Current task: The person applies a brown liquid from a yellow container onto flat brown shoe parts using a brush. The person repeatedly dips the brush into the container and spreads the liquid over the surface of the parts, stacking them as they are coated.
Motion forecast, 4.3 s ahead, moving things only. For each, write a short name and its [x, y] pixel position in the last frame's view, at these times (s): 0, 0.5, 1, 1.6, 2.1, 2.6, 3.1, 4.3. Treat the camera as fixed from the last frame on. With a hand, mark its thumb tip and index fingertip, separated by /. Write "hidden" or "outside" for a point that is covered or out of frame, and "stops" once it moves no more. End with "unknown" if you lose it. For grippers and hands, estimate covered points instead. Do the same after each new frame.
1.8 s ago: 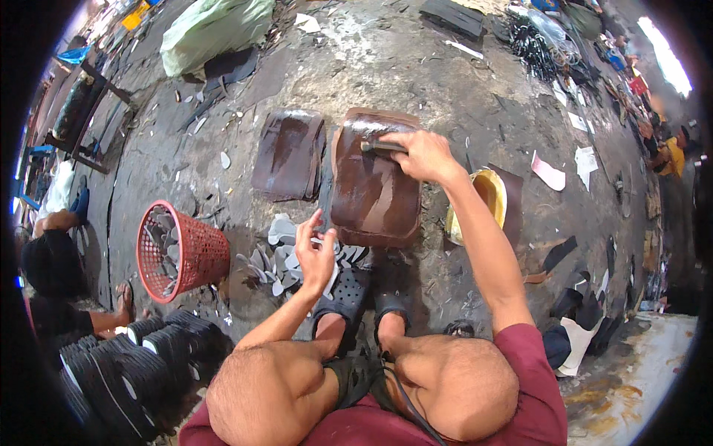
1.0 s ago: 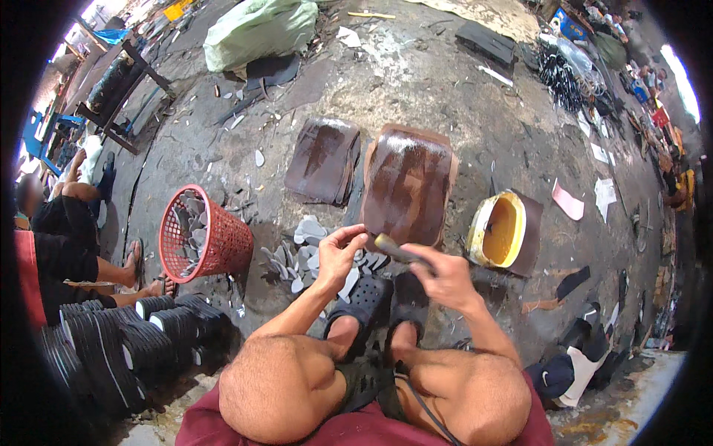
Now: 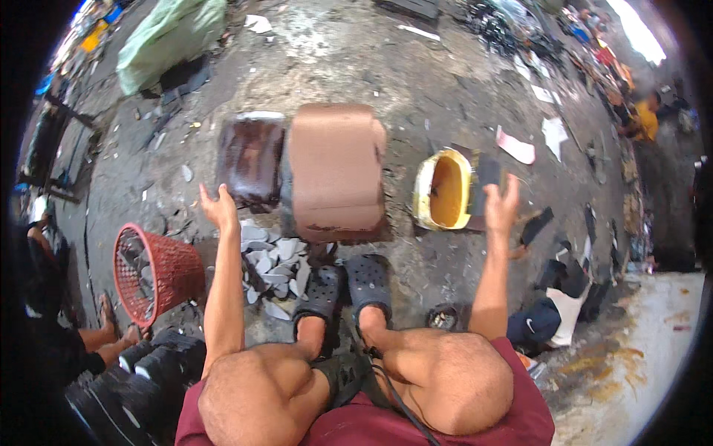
flat dark glue spreader: [486, 185] [496, 199] [478, 127] [353, 109] [294, 161] [304, 169] [306, 225] [386, 128]
left hand: [240, 182]/[234, 179] [330, 236]/[339, 212] [327, 237]/[335, 215] [333, 246]/[342, 221] [337, 247]/[345, 221] [339, 244]/[348, 217] [378, 289]/[388, 269] [350, 240]/[356, 220]
right hand: [492, 187]/[506, 174] [496, 201]/[501, 188] [489, 138]/[493, 117] [355, 116]/[361, 99] [303, 169]/[283, 164] [309, 180]/[291, 175] [317, 237]/[301, 227] [403, 137]/[388, 121]

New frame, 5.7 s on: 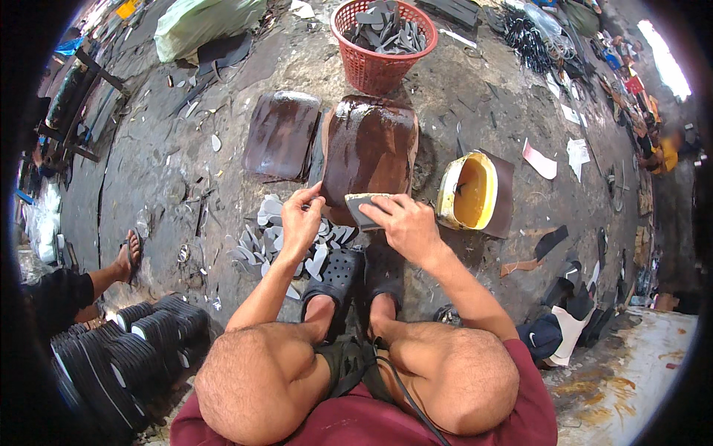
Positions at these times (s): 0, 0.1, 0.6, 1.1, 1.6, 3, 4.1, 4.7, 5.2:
flat dark glue spreader: [368, 210] [373, 216] [469, 163] [475, 138] [457, 123] [363, 95] [316, 223] [368, 110] [416, 151]
brown rectangular sheet: [370, 154] [370, 154] [376, 151] [366, 151] [278, 134] stops
left hand: [320, 199]/[320, 182] [321, 198]/[321, 182] [348, 197]/[336, 178] [325, 170]/[325, 152] [250, 161]/[243, 151] [363, 224]/[378, 195] [391, 281]/[410, 265] [369, 227]/[388, 207] [369, 225]/[386, 205]
right hand: [387, 220]/[367, 205] [384, 229]/[366, 214] [460, 180]/[467, 154] [472, 141]/[476, 140] [451, 128]/[456, 127] [364, 112]/[353, 98] [343, 225]/[335, 207] [394, 107]/[372, 103] [428, 157]/[417, 135]

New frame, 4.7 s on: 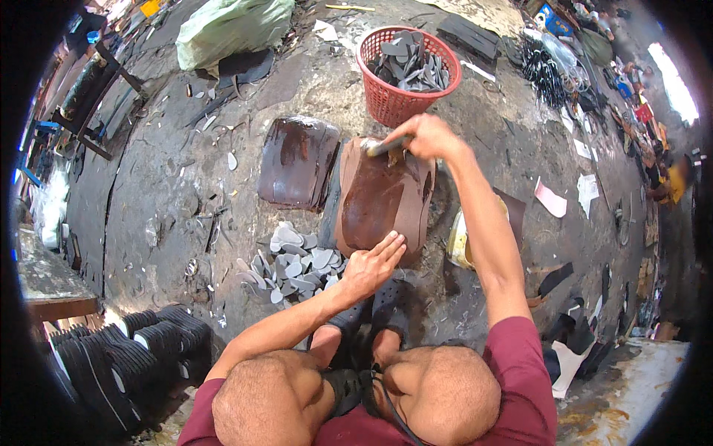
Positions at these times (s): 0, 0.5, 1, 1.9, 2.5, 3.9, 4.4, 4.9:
flat dark glue spreader: [389, 145] [433, 190] [423, 158] [411, 137] [391, 256] [395, 168] [385, 123] [392, 139]
brown rectangular sheet: [384, 196] [384, 196] [384, 196] [386, 194] [388, 193] [299, 162] stops
left hand: [382, 262]/[402, 244] [382, 260]/[401, 242] [379, 255]/[402, 235] [341, 230]/[338, 211] [351, 228]/[342, 210] [378, 257]/[394, 234] [372, 260]/[391, 238] [374, 261]/[394, 236]
right hand: [415, 145]/[393, 138] [444, 196]/[435, 174] [429, 171]/[434, 153] [411, 151]/[406, 136] [402, 269]/[381, 256] [397, 179]/[389, 156] [388, 137]/[390, 123] [394, 151]/[389, 136]

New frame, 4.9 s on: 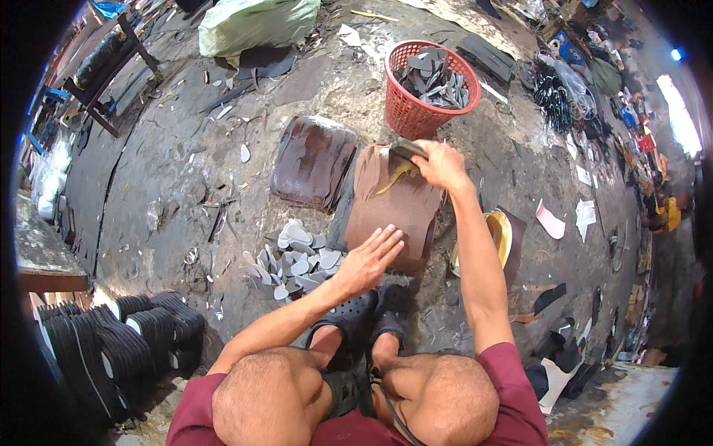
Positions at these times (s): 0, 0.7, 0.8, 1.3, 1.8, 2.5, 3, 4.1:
flat dark glue spreader: [408, 149] [359, 222] [355, 233] [446, 154] [418, 161] [434, 181] [423, 228] [388, 265]
left hand: [380, 266]/[401, 243] [395, 302]/[414, 283] [397, 317]/[417, 303] [388, 271]/[405, 252] [380, 271]/[398, 256] [379, 261]/[399, 246] [345, 233]/[347, 214] [343, 242]/[347, 220]
right hand: [409, 162]/[405, 147] [373, 230]/[370, 222] [367, 244]/[364, 233] [452, 173]/[440, 153] [436, 170]/[420, 160] [438, 199]/[440, 180] [433, 243]/[432, 225] [391, 281]/[380, 261]

